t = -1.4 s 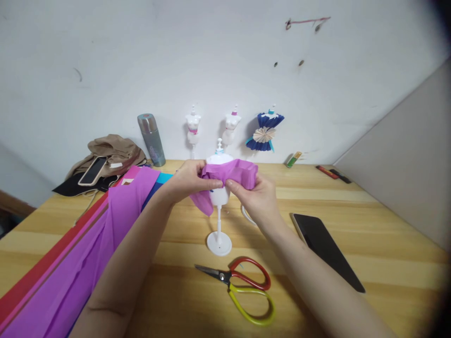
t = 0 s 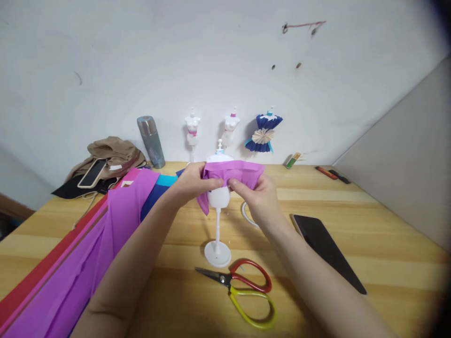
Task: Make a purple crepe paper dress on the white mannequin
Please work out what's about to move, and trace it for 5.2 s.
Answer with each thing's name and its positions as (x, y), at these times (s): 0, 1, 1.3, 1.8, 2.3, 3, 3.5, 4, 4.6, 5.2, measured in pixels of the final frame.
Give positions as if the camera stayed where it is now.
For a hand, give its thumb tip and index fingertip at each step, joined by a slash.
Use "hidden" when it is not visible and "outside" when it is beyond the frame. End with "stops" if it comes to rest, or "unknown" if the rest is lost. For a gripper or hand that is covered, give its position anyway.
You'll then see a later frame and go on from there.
white miniature mannequin on stand: (218, 198) (220, 199) (219, 198) (217, 197) (217, 198) (217, 201) (218, 201) (215, 190) (218, 193) (219, 195)
small purple crepe paper piece: (228, 174) (227, 175) (226, 174) (224, 173) (221, 174) (221, 176) (221, 177) (215, 170) (217, 174) (219, 177)
left hand: (223, 183)/(219, 179) (229, 187)/(221, 181) (230, 187)/(222, 180) (226, 185)/(222, 177) (223, 186)/(220, 179) (224, 191)/(219, 184) (223, 194)/(219, 183) (221, 182)/(215, 172) (225, 187)/(220, 179) (212, 187)/(214, 186)
right hand: (228, 179)/(229, 181) (226, 180)/(229, 179) (225, 181)/(223, 172) (223, 180)/(222, 173) (222, 182)/(217, 182) (223, 185)/(217, 180) (226, 183)/(219, 184) (225, 182)/(228, 179) (221, 183)/(224, 181) (222, 185)/(229, 187)

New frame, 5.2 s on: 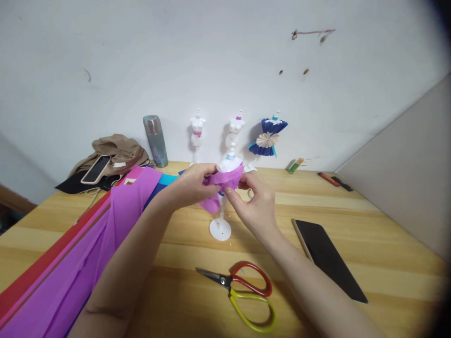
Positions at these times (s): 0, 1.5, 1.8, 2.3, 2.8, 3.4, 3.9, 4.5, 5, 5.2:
small purple crepe paper piece: (224, 178) (224, 181) (231, 179) (236, 174) (238, 172) (236, 173) (231, 174) stops
left hand: (217, 188)/(219, 188) (214, 177)/(213, 182) (216, 172)/(214, 182) (225, 174)/(220, 187) (229, 178)/(236, 182) (225, 171)/(232, 174) (212, 170)/(211, 174) (210, 166)/(213, 174) (213, 166)/(216, 171) (215, 164)/(216, 171)

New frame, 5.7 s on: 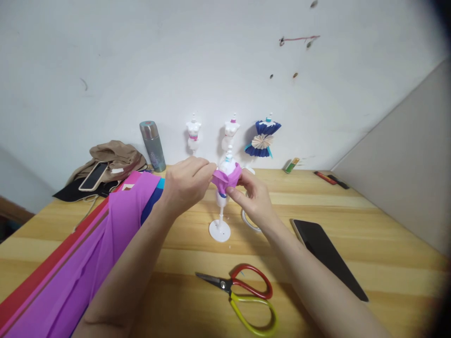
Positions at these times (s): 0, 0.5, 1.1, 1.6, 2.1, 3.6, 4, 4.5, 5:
white miniature mannequin on stand: (222, 196) (223, 196) (223, 198) (227, 192) (229, 191) (223, 186) (218, 185) (225, 186) (227, 191)
small purple crepe paper piece: (226, 178) (226, 179) (223, 180) (231, 171) (229, 169) (226, 162) (224, 166) (229, 169) (230, 168)
left hand: (208, 169)/(212, 177) (206, 170)/(212, 176) (205, 168)/(211, 161) (211, 177)/(209, 181) (224, 183)/(223, 193) (232, 178)/(226, 176) (226, 180)/(223, 179) (231, 184)/(225, 188) (226, 178)/(217, 190)
right hand: (226, 186)/(229, 187) (226, 186)/(228, 187) (225, 189)/(227, 189) (229, 180)/(234, 181) (229, 179)/(236, 181) (237, 176)/(243, 185) (230, 180)/(240, 189) (234, 180)/(242, 185) (232, 180)/(238, 185)

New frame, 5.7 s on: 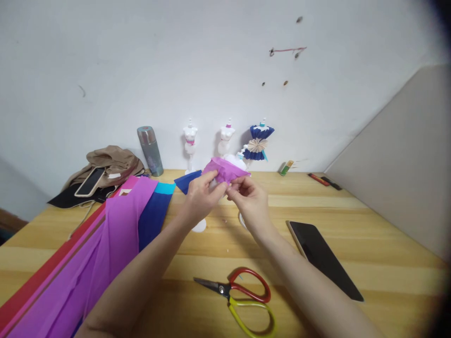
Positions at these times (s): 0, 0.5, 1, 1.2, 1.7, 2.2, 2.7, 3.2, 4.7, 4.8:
white miniature mannequin on stand: (219, 189) (208, 187) (209, 193) (215, 202) (214, 202) (213, 195) (217, 211) (219, 214) (219, 221) (219, 221)
small purple crepe paper piece: (225, 170) (219, 172) (224, 205) (228, 211) (232, 213) (237, 217) (229, 208) (229, 212) (227, 222) (227, 222)
left hand: (224, 184)/(217, 189) (220, 179)/(218, 176) (212, 204)/(212, 198) (215, 219)/(218, 207) (212, 213)/(224, 196) (214, 207)/(218, 196) (215, 218)/(226, 203) (218, 223)/(226, 209) (219, 226)/(222, 220) (219, 227)/(222, 221)
right hand: (224, 186)/(231, 186) (232, 185)/(232, 186) (243, 183)/(236, 198) (241, 192)/(244, 202) (244, 191)/(246, 203) (241, 192)/(241, 199) (238, 190)/(241, 201) (238, 196)/(241, 206) (233, 212)/(244, 221) (232, 213)/(243, 221)

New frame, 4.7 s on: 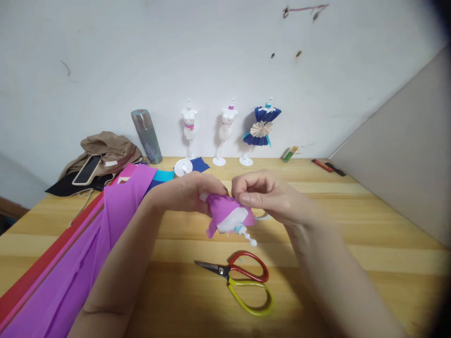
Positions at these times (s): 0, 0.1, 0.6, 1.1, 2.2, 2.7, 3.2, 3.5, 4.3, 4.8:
white miniature mannequin on stand: (220, 207) (220, 208) (218, 207) (219, 207) (219, 205) (211, 189) (210, 180) (209, 179) (207, 186) (218, 184)
small purple crepe paper piece: (228, 208) (228, 208) (229, 205) (229, 201) (228, 200) (227, 201) (227, 209) (224, 207) (244, 183) (229, 163)
left hand: (219, 213)/(223, 207) (220, 213)/(222, 208) (217, 212)/(225, 205) (214, 213)/(226, 198) (213, 210)/(230, 197) (209, 201)/(219, 190) (215, 196)/(216, 185) (214, 192)/(213, 182) (219, 179)/(220, 174) (231, 169)/(226, 172)
right hand: (235, 198)/(246, 207) (234, 200)/(245, 207) (243, 186)/(239, 196) (239, 187)/(241, 199) (235, 187)/(239, 197) (237, 181)/(239, 191) (230, 185)/(227, 188) (230, 191)/(220, 191) (253, 178)/(240, 170) (238, 174)/(232, 159)

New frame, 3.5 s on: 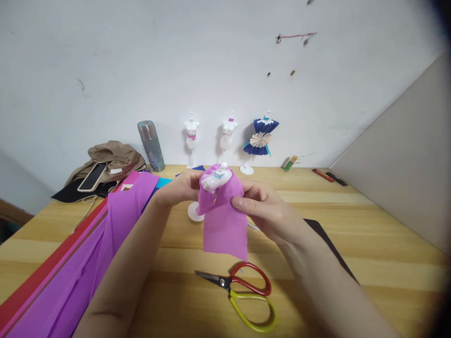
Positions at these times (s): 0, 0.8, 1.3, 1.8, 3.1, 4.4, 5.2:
white miniature mannequin on stand: (210, 188) (209, 195) (219, 193) (224, 189) (227, 190) (223, 195) (225, 197)
small purple crepe paper piece: (225, 215) (244, 192) (230, 173) (231, 176) (232, 176) (229, 174) (233, 176)
left hand: (215, 200)/(215, 190) (220, 188)/(221, 183) (232, 178)/(227, 181) (242, 183)/(232, 182) (243, 186)/(234, 187) (234, 180)/(231, 181) (238, 185)/(234, 184)
right hand: (230, 200)/(221, 200) (251, 187)/(240, 180) (238, 183)/(232, 170) (244, 180)/(238, 181) (251, 180)/(245, 186) (244, 179)/(243, 184) (236, 177)/(246, 196)

